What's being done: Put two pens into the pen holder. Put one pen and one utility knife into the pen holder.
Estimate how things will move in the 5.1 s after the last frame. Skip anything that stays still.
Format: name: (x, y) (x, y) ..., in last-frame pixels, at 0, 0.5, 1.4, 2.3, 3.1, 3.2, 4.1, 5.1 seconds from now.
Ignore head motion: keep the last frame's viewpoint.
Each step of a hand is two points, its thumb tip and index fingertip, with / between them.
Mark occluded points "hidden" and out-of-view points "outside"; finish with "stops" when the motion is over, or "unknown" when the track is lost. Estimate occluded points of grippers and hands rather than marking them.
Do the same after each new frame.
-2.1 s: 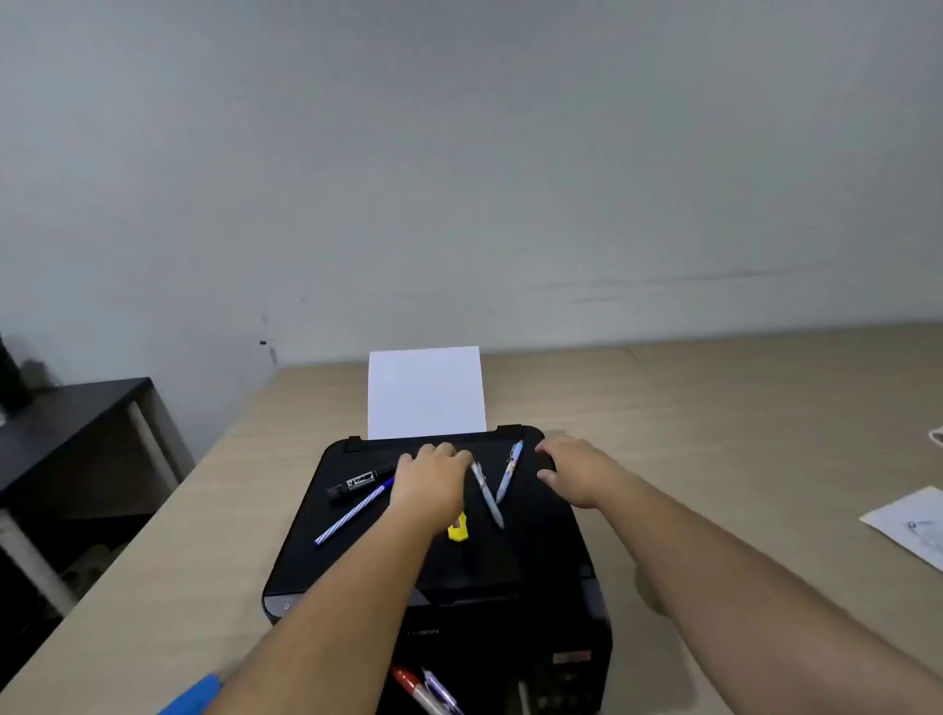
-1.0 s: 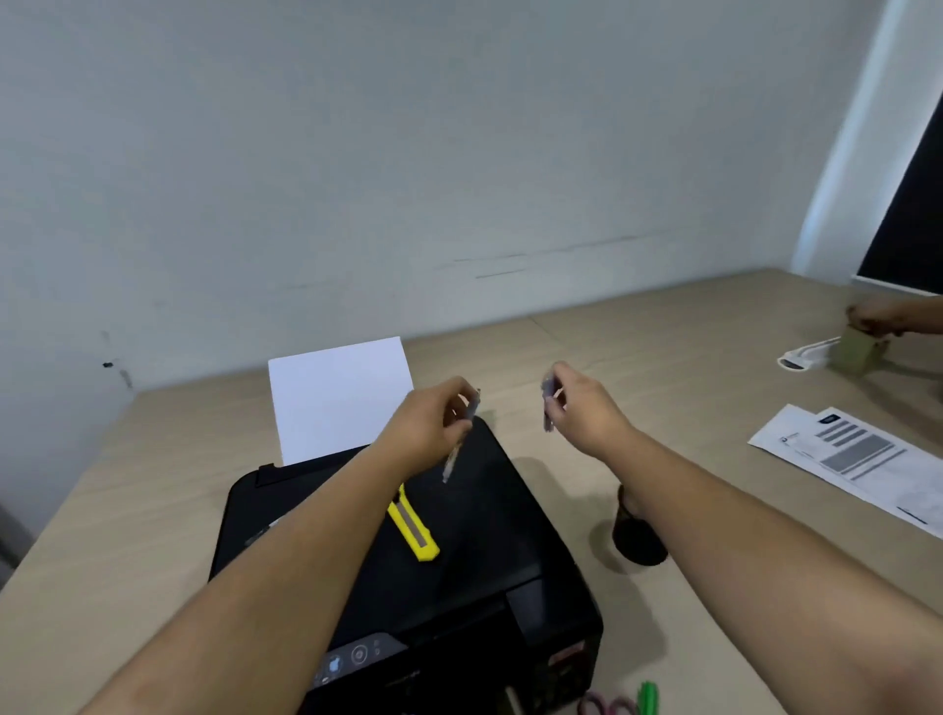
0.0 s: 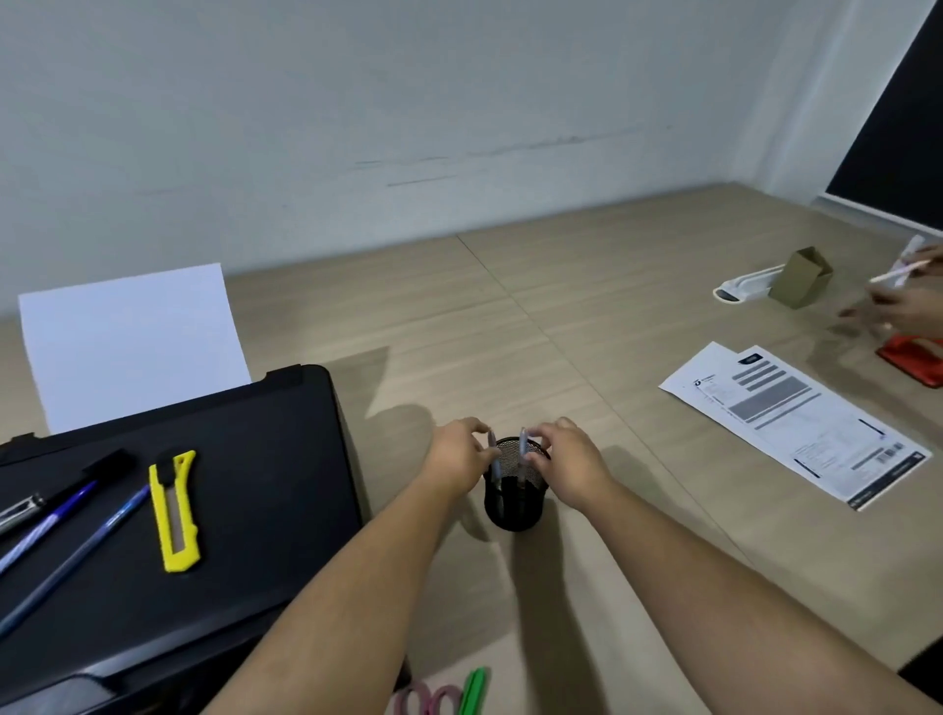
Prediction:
translucent blue ballpoint pen: (74, 562) (74, 562) (66, 559) (465, 419) (495, 457) (496, 458) hidden (427, 488)
yellow utility knife: (174, 510) (174, 510) (180, 496) (549, 414) (538, 449) stops
black marker: (52, 497) (52, 497) (52, 497) (52, 497) (52, 497) (52, 497) (52, 497) (77, 478)
blue-and-white striped pen: (22, 548) (22, 548) (22, 548) (22, 548) (22, 548) (22, 548) hidden (143, 524)
left hand: (495, 448)/(487, 435) (350, 386)/(368, 380) (93, 542)/(65, 553) (466, 398)/(467, 399) (497, 441)/(491, 446) (497, 442)/(490, 446) (169, 399)/(180, 400) (19, 515)/(20, 513)
right hand: (528, 453)/(526, 433) (440, 375)/(432, 366) (166, 506)/(182, 494) (537, 372)/(526, 392) (537, 421)/(539, 423) (537, 427)/(538, 436) (285, 364)/(277, 357) (144, 493)/(142, 500)

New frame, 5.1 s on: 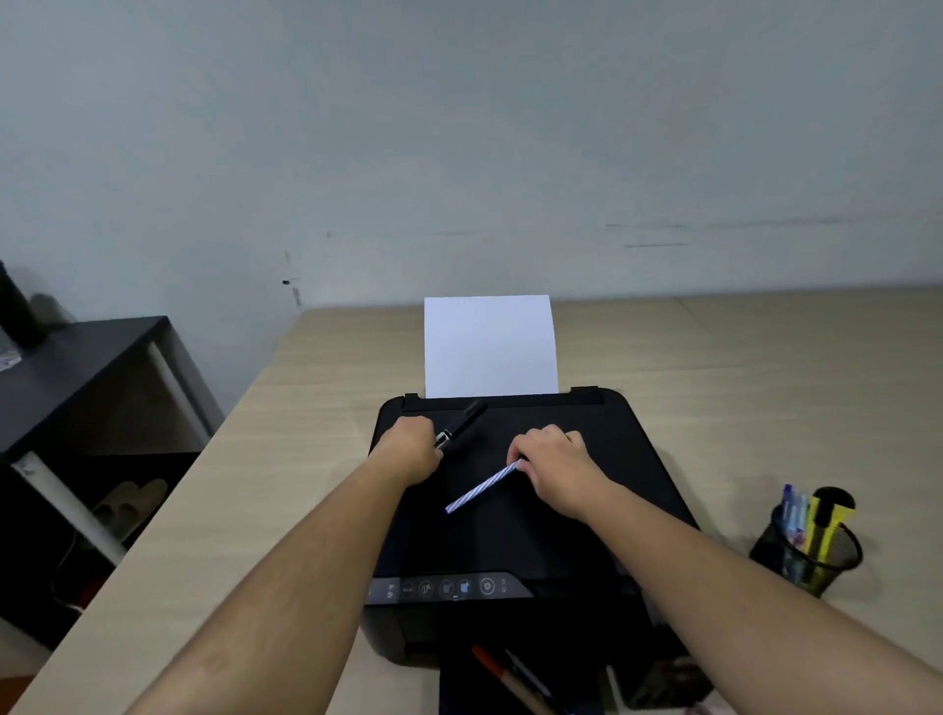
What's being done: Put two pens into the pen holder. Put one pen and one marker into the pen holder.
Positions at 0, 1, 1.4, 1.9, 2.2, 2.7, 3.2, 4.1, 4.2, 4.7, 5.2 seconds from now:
black marker: (448, 433) (791, 463) (785, 507) (781, 509) (784, 507) (800, 507) stops
blue-and-white striped pen: (492, 481) (853, 484) (811, 507) (790, 528) (797, 525) (801, 529) (801, 529) (801, 529) (801, 529) (801, 529) hidden
green-capped marker: outside outside outside outside outside outside outside (858, 542) (836, 494) (788, 512) (796, 518)
blue-and-white striped pen: hidden hidden hidden hidden hidden outside outside outside outside (834, 531) (814, 522)
left hand: (435, 447)/(428, 446) (813, 480)/(802, 470) (809, 524)/(783, 503) (800, 513)/(777, 500) (795, 513)/(772, 492) (855, 573)/(859, 578) outside (868, 545)/(859, 542) (848, 494)/(833, 500) (800, 518)/(781, 519) (803, 529)/(790, 526)
right hand: (517, 456)/(509, 461) (872, 448)/(873, 466) (822, 493)/(816, 504) (807, 523)/(812, 533) (815, 522)/(816, 529) (895, 543)/(904, 571) outside outside outside (829, 509)/(824, 508) (819, 520)/(835, 519)

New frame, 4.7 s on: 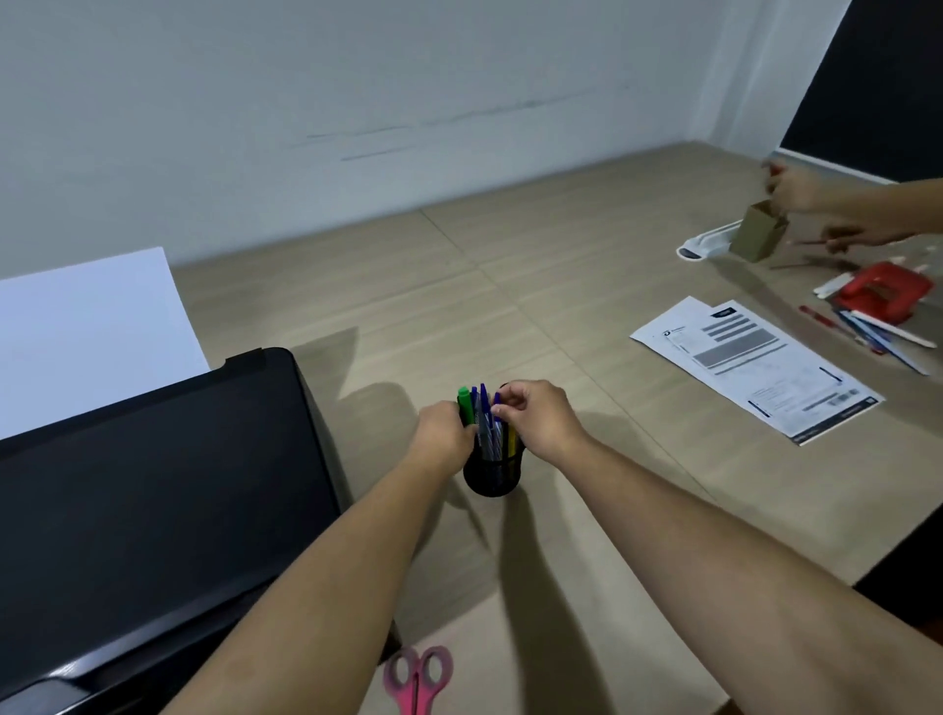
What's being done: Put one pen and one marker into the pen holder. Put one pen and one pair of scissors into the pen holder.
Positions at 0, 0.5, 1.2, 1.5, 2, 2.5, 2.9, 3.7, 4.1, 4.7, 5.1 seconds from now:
white pen with purple clip: outside outside outside outside outside outside (300, 679) (451, 395) (474, 436) (473, 425) (481, 426)
pink-handled scissors: (417, 694) (417, 694) (417, 694) (417, 694) (440, 699) (485, 665) (517, 483) (547, 366) (542, 372) (522, 406) (521, 415)
left hand: (474, 424)/(465, 429) (481, 433)/(463, 437) (379, 490)/(365, 517) outside outside outside (316, 582)/(315, 593) (453, 387)/(470, 401) (465, 447)/(468, 434) (465, 425)/(468, 412) (483, 421)/(480, 416)
right hand: (492, 408)/(491, 408) (493, 419)/(497, 417) (441, 491)/(461, 532) (402, 695)/outside outside outside (485, 551)/(490, 564) (534, 366)/(535, 380) (533, 367)/(535, 380) (514, 408)/(517, 406) (516, 413)/(516, 420)

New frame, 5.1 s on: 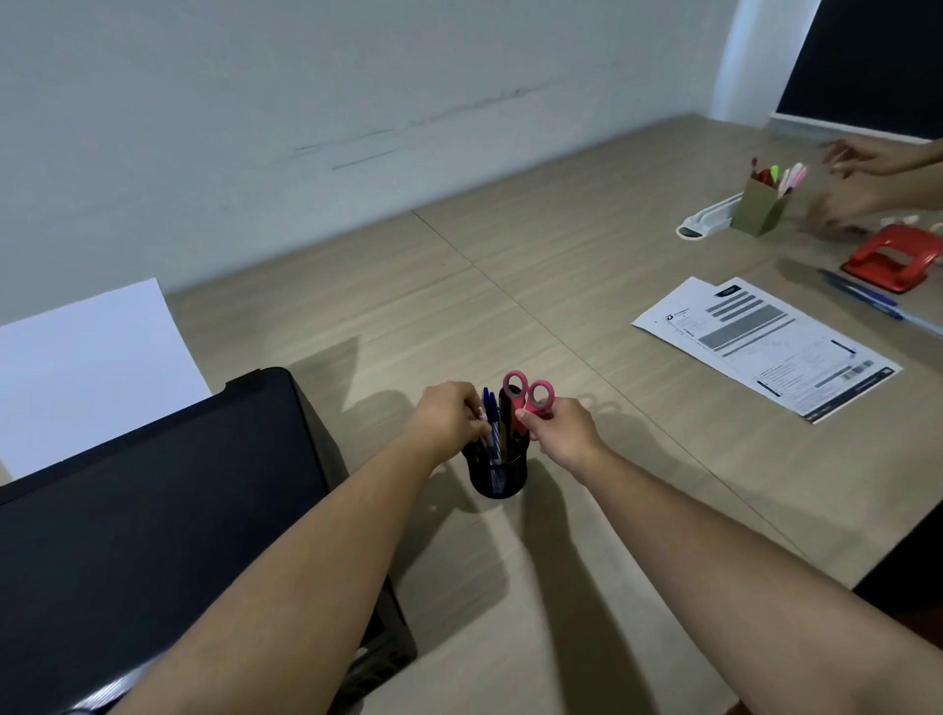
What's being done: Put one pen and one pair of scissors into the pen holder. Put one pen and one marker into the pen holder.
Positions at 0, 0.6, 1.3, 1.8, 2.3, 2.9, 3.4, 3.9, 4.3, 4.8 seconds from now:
tan pen with blue ends: outside outside outside outside outside outside outside (430, 426) (463, 427) (473, 422)
red-capped marker: outside outside outside outside outside outside (203, 552) (528, 420) (506, 422) (502, 417)
left hand: (482, 425)/(479, 420) (521, 439)/(512, 433) (472, 407)/(471, 388) (314, 385)/(311, 391) outside outside (52, 707)/(45, 712) (447, 437)/(449, 440) (476, 439)/(478, 442) (474, 423)/(468, 410)
right hand: (516, 414)/(517, 420) (519, 426)/(516, 422) (521, 405)/(535, 401) (375, 360)/(390, 379) outside outside (198, 578)/(176, 605) (516, 435)/(515, 425) (494, 423)/(500, 414) (494, 411)/(495, 390)

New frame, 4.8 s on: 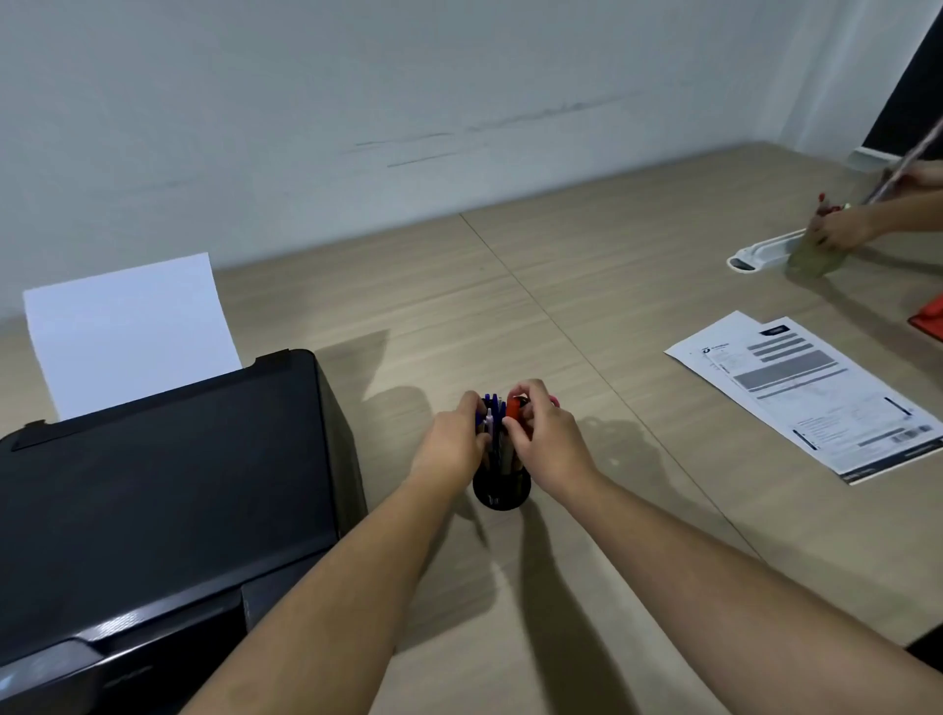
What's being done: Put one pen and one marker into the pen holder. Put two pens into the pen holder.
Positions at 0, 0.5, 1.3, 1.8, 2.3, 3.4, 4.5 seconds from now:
translucent blue ballpoint pen: outside outside outside outside outside (466, 427) hidden
blue-capped marker: outside outside outside outside outside (512, 429) hidden
left hand: (483, 430)/(479, 416) (481, 418)/(483, 398) outside outside outside (472, 413)/(466, 423) (397, 392)/(388, 396)
right hand: (504, 421)/(508, 400) (522, 423)/(509, 401) outside outside outside (515, 418)/(509, 415) (455, 365)/(466, 379)

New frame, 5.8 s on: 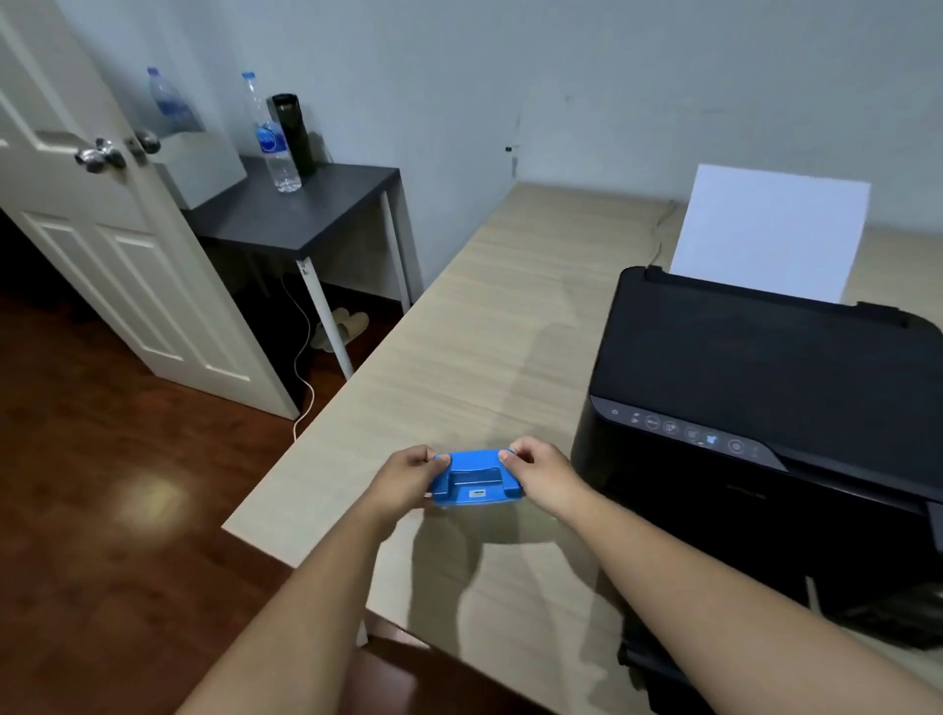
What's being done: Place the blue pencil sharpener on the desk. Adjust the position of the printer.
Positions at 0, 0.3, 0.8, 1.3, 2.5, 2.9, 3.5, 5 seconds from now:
blue hole-punch-style sharpener: (476, 478) (587, 536) outside outside outside outside outside outside
left hand: (446, 456)/(439, 472) (583, 514)/(562, 542) outside outside outside outside outside (656, 412)/(597, 373)
right hand: (500, 453)/(510, 467) (632, 517)/(645, 544) outside outside outside outside outside outside

